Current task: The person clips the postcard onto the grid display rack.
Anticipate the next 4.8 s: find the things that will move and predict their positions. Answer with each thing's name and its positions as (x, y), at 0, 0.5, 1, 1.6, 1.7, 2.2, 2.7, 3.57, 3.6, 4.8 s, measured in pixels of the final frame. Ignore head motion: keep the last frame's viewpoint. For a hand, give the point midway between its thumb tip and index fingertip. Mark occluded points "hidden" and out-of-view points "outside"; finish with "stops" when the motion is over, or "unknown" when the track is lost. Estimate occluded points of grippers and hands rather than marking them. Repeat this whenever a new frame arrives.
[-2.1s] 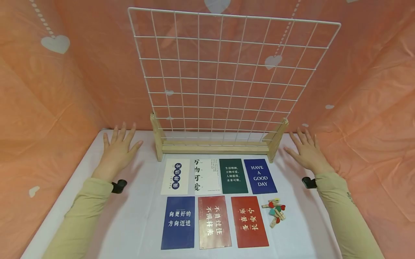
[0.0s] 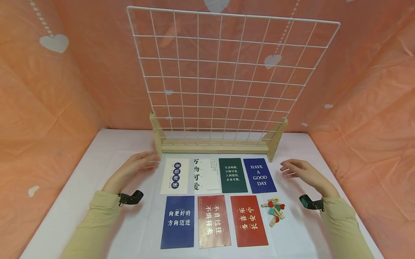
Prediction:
left hand: (153, 157) (155, 159) (156, 160) (162, 162) (163, 162) (165, 163) (166, 163) stops
right hand: (282, 165) (280, 176) (280, 182) (278, 184) (278, 184) (278, 184) (277, 184) (277, 185) stops

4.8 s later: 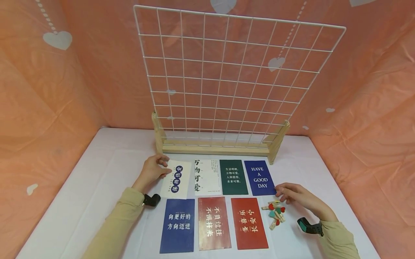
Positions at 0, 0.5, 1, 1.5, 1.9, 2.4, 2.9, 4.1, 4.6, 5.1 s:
white postcard with blue circles: (176, 179) (176, 180) (176, 180) (176, 180) (177, 180) (177, 180) (177, 181) (179, 181) (177, 174) (172, 170)
left hand: (167, 166) (167, 165) (166, 165) (166, 165) (167, 162) (169, 164) (171, 166) (172, 162) (166, 157) (158, 156)

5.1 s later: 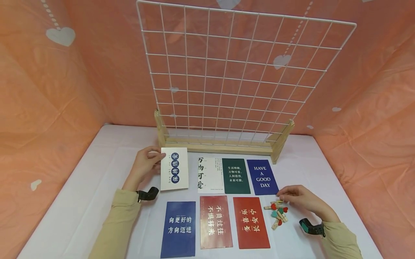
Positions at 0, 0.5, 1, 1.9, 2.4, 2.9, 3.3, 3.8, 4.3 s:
white postcard with blue circles: (174, 168) (172, 165) (173, 162) (174, 162) (173, 163) (172, 159) (172, 154) (173, 143) (175, 126)
wooden clothespin with yellow heart: (276, 202) (276, 202) (276, 202) (276, 202) (277, 202) (277, 186) (268, 170) (256, 148) (240, 125)
left hand: (161, 154) (157, 152) (157, 149) (157, 149) (158, 149) (155, 146) (154, 140) (156, 127) (157, 109)
right hand: (277, 197) (275, 200) (275, 199) (275, 200) (276, 200) (275, 185) (267, 168) (254, 146) (238, 121)

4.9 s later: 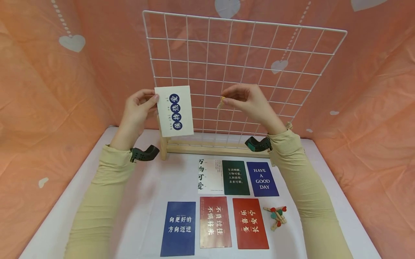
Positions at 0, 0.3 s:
white postcard with blue circles: (174, 112) (173, 101)
wooden clothespin with yellow heart: (221, 102) (217, 88)
left hand: (156, 94) (154, 85)
right hand: (220, 99) (216, 85)

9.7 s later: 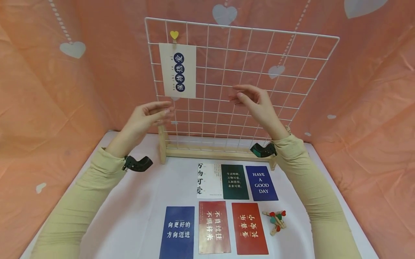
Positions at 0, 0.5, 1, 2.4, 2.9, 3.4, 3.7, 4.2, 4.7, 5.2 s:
left hand: (168, 107) (173, 117) (176, 130) (188, 154) (186, 159) (190, 160) (193, 160) (195, 161) (197, 163) (198, 164)
right hand: (232, 91) (243, 110) (253, 132) (280, 174) (280, 186) (280, 195) stops

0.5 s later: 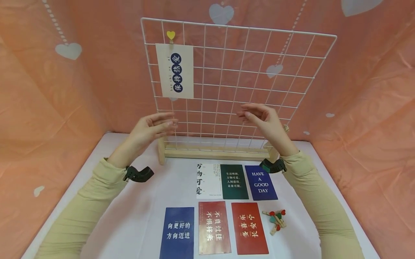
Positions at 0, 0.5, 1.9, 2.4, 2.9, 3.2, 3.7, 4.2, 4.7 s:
left hand: (171, 118) (174, 130) (187, 155) (185, 160) (188, 161) (192, 161) (194, 161) (195, 163) (197, 165)
right hand: (241, 110) (252, 132) (279, 174) (279, 185) (279, 194) stops

